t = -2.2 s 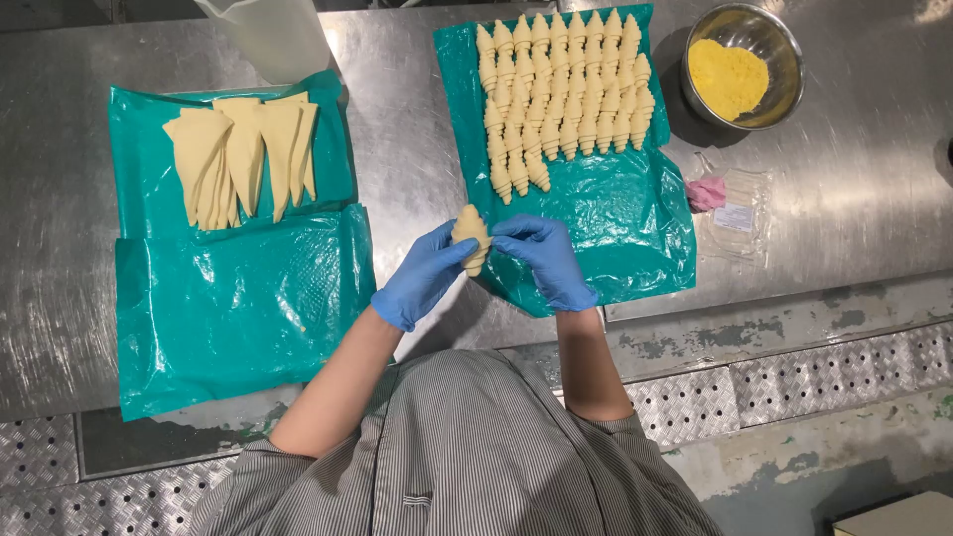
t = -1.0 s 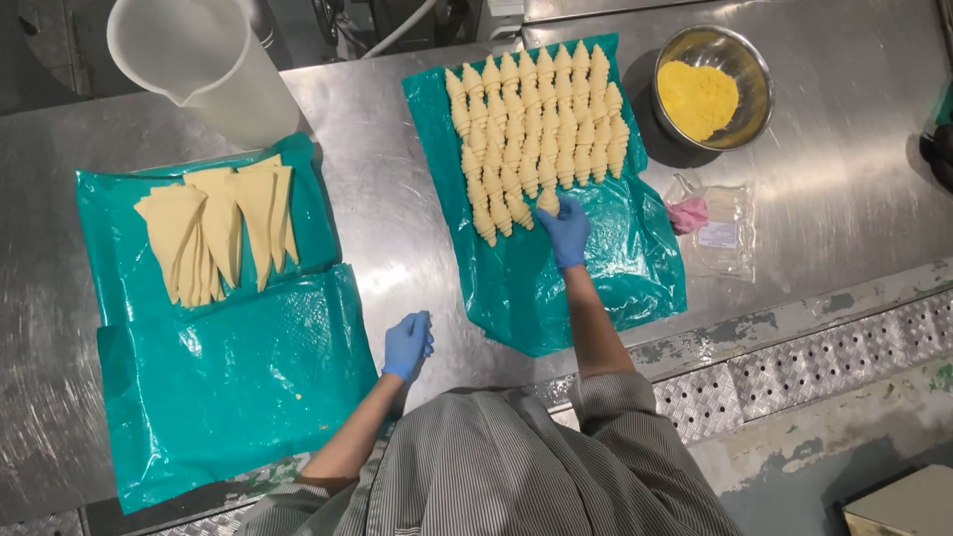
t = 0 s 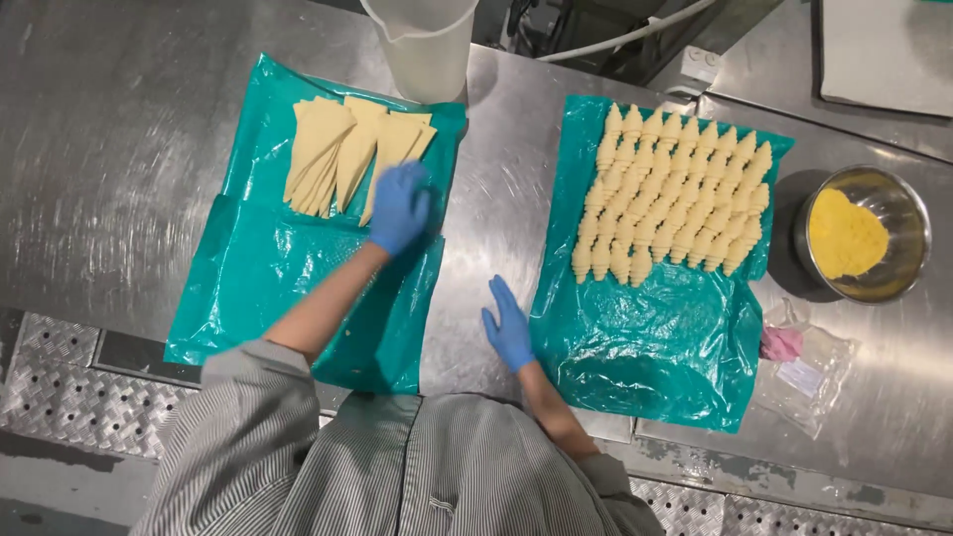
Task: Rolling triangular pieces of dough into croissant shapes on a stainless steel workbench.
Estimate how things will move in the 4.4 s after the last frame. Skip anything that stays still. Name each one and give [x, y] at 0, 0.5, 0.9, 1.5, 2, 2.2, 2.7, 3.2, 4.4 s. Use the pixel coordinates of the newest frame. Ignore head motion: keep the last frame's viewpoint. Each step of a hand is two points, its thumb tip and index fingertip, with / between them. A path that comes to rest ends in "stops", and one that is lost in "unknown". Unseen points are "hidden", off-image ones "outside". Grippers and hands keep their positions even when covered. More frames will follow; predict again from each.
piece of croissant dough: [317, 140] [339, 156] [337, 138] [545, 350] [529, 402] [525, 362] [515, 340] [493, 329] [486, 292]
left hand: [426, 194]/[422, 173] [361, 124]/[348, 118] [353, 144]/[345, 132] [512, 352]/[518, 329] [490, 398]/[538, 404] [516, 355]/[527, 340] [522, 354]/[525, 330] [503, 353]/[503, 345] [483, 381]/[482, 383]
right hand: [485, 310]/[492, 282] [506, 320]/[514, 295] [501, 317]/[506, 292] [537, 342]/[533, 309] [527, 372]/[497, 362] [519, 350]/[495, 332] [507, 339]/[500, 313] [483, 328]/[480, 311] [500, 207]/[489, 209]

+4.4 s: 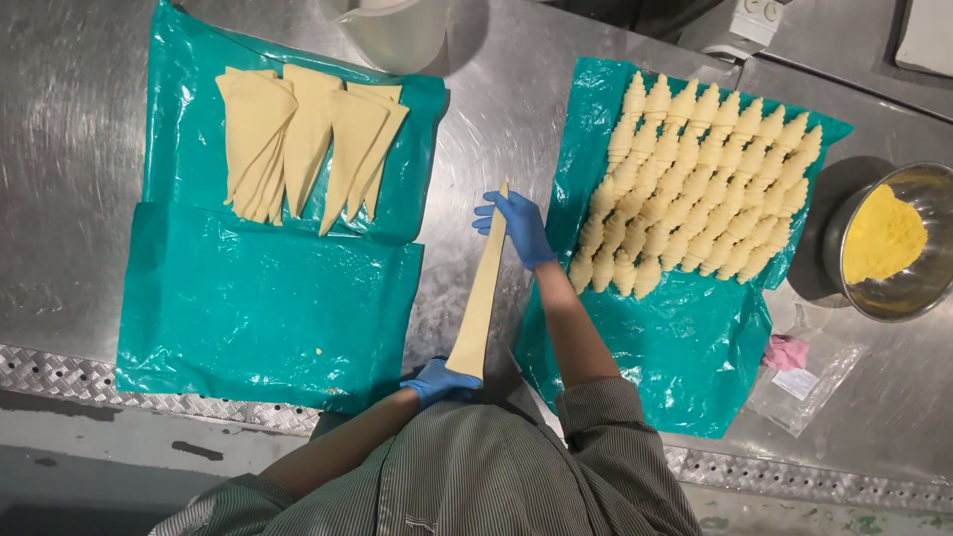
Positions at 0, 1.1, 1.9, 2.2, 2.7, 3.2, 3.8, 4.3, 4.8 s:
piece of croissant dough: [481, 298] [466, 285] [476, 282] [481, 269] [478, 281] [477, 286] stops
left hand: [478, 379]/[478, 377] [476, 362]/[473, 363] [455, 359]/[454, 339] [465, 340]/[462, 333] [453, 349]/[450, 337] [455, 338]/[453, 330] [453, 359]/[453, 346] [459, 372]/[466, 341] [464, 361]/[468, 325]
right hand: [497, 198]/[485, 195] [498, 168]/[509, 139] [470, 360]/[474, 345] [471, 344]/[473, 335] [479, 346]/[486, 337] [471, 349]/[482, 345] [478, 374]/[481, 349] [468, 377]/[473, 343] [465, 368]/[469, 334]

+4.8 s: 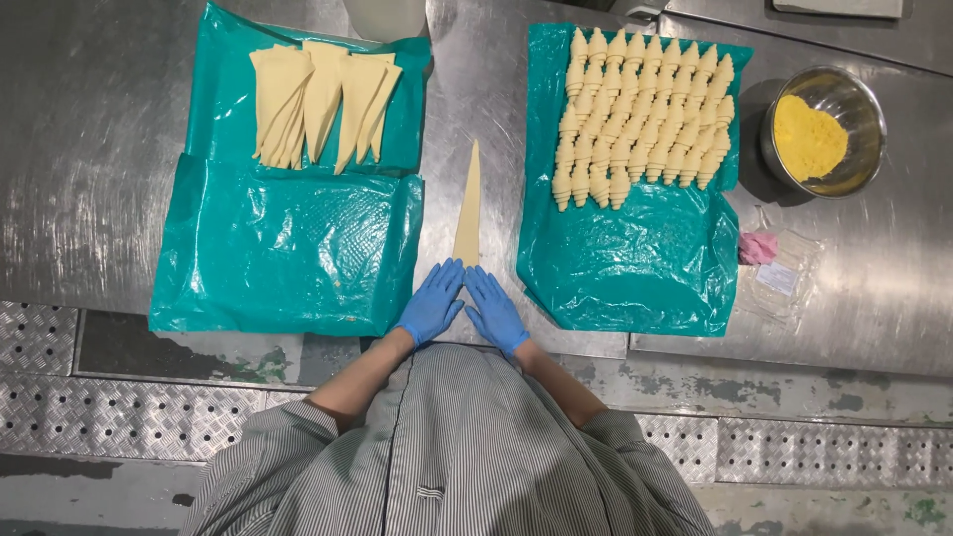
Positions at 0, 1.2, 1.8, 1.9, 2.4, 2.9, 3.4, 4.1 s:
piece of croissant dough: [468, 232] [466, 223] [498, 230] [504, 231] [516, 254] [528, 279] [527, 272] [543, 269]
left hand: [463, 302]/[463, 268] [462, 270]/[472, 247] [490, 226]/[495, 212] [493, 228]/[498, 211] [516, 255]/[521, 231] [514, 277]/[530, 249] [518, 263]/[541, 248] [538, 268]/[552, 241]
right hand: [464, 308]/[465, 272] [483, 273]/[488, 241] [504, 241]/[501, 237] [512, 241]/[511, 239] [537, 252]/[546, 255] [541, 291]/[550, 290] [565, 289]/[577, 293] [585, 290]/[593, 279]

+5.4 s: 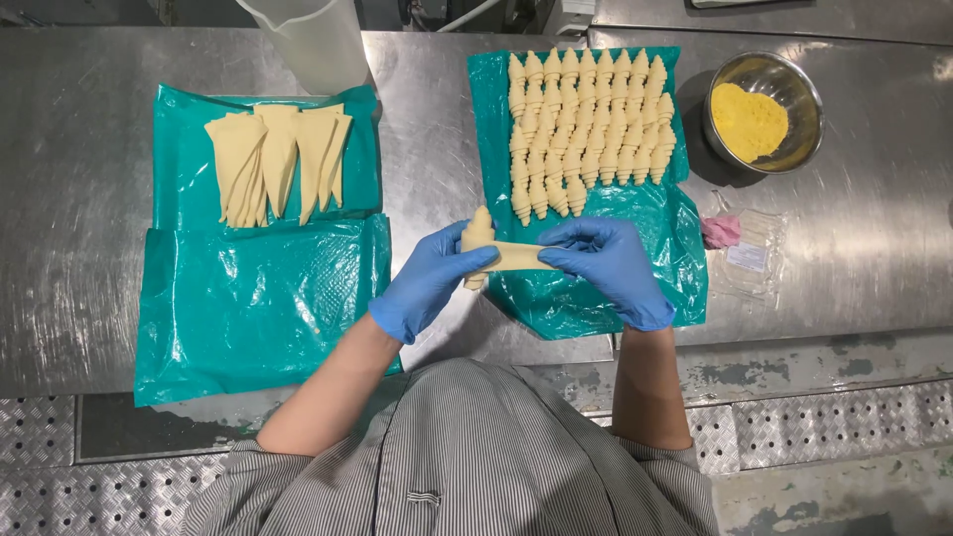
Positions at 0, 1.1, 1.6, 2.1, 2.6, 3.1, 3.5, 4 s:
piece of croissant dough: [481, 250] [493, 246] [500, 249] [506, 245] [504, 241] [499, 234] [509, 222] [582, 177]
left hand: [490, 252]/[496, 232] [500, 252]/[509, 227] [499, 257]/[507, 224] [507, 255]/[513, 225] [498, 251]/[504, 223] [481, 235]/[499, 218] [480, 220]/[506, 221] [451, 263]/[441, 270]
right hand: [543, 256]/[542, 238] [545, 252]/[544, 232] [552, 254]/[555, 237] [538, 257]/[539, 242] [530, 252]/[527, 238] [525, 245]/[523, 229] [522, 227]/[496, 197] [569, 183]/[579, 169]

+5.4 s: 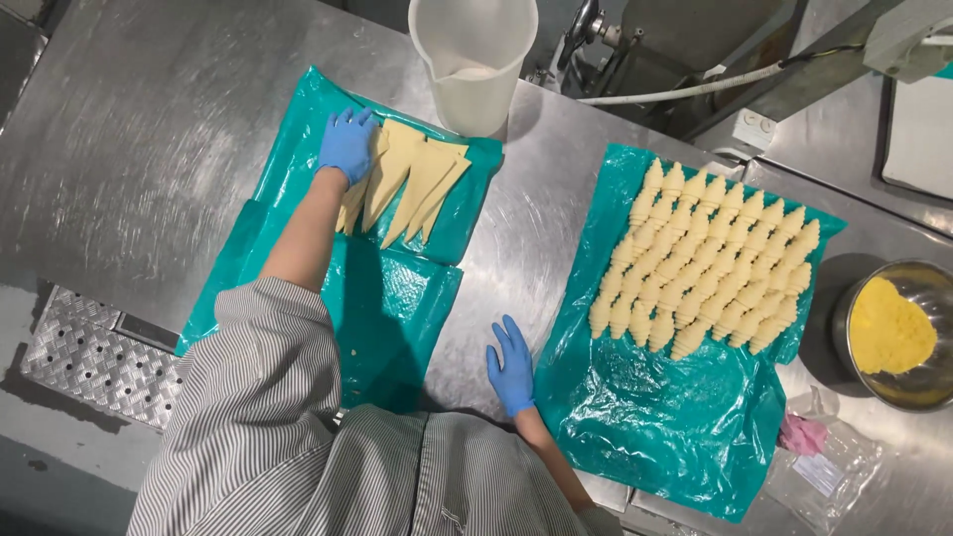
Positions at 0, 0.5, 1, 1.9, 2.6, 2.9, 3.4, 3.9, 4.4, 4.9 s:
triangular piece of dough: [353, 171] [352, 169] [349, 169] [510, 391] [508, 373] [512, 360] [514, 349] [516, 339] stops
left hand: [371, 152]/[373, 118] [375, 143]/[375, 122] [369, 154]/[370, 139] [484, 389]/[508, 380] [500, 383]/[513, 372] [511, 376]/[519, 353] [509, 383]/[511, 381] [498, 405]/[498, 406] [502, 402]/[498, 404] [500, 409]/[494, 416]
right hand: [488, 347]/[494, 325] [489, 345]/[493, 324] [488, 348]/[493, 326] [502, 381]/[486, 358] [497, 361]/[487, 343] [501, 357]/[496, 343] [516, 315]/[505, 311] [538, 248]/[528, 256] [537, 244]/[522, 248] [535, 232]/[523, 241]

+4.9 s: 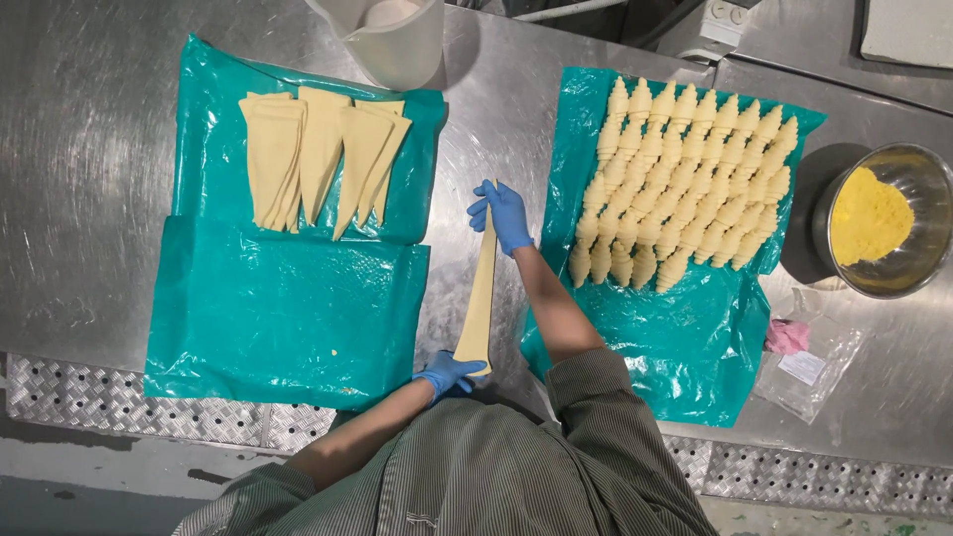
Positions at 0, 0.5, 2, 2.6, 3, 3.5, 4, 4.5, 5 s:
triangular piece of dough: [479, 302] [476, 301] [475, 295] [475, 300] [476, 296] [475, 285] [476, 286] [476, 283] [486, 273]
left hand: [485, 365]/[481, 370] [490, 362]/[471, 385] [454, 355]/[453, 349] [460, 355]/[459, 351] [461, 381]/[471, 356] [470, 348]/[472, 315] [469, 361]/[474, 328] [472, 342]/[478, 319] [493, 308]/[492, 296]
right hand: [486, 181]/[475, 193] [472, 185]/[480, 159] [482, 356]/[487, 348] [482, 344]/[489, 342] [476, 383]/[473, 354] [474, 342]/[475, 313] [473, 353]/[475, 322] [486, 312]/[488, 284] [542, 305]/[541, 273]

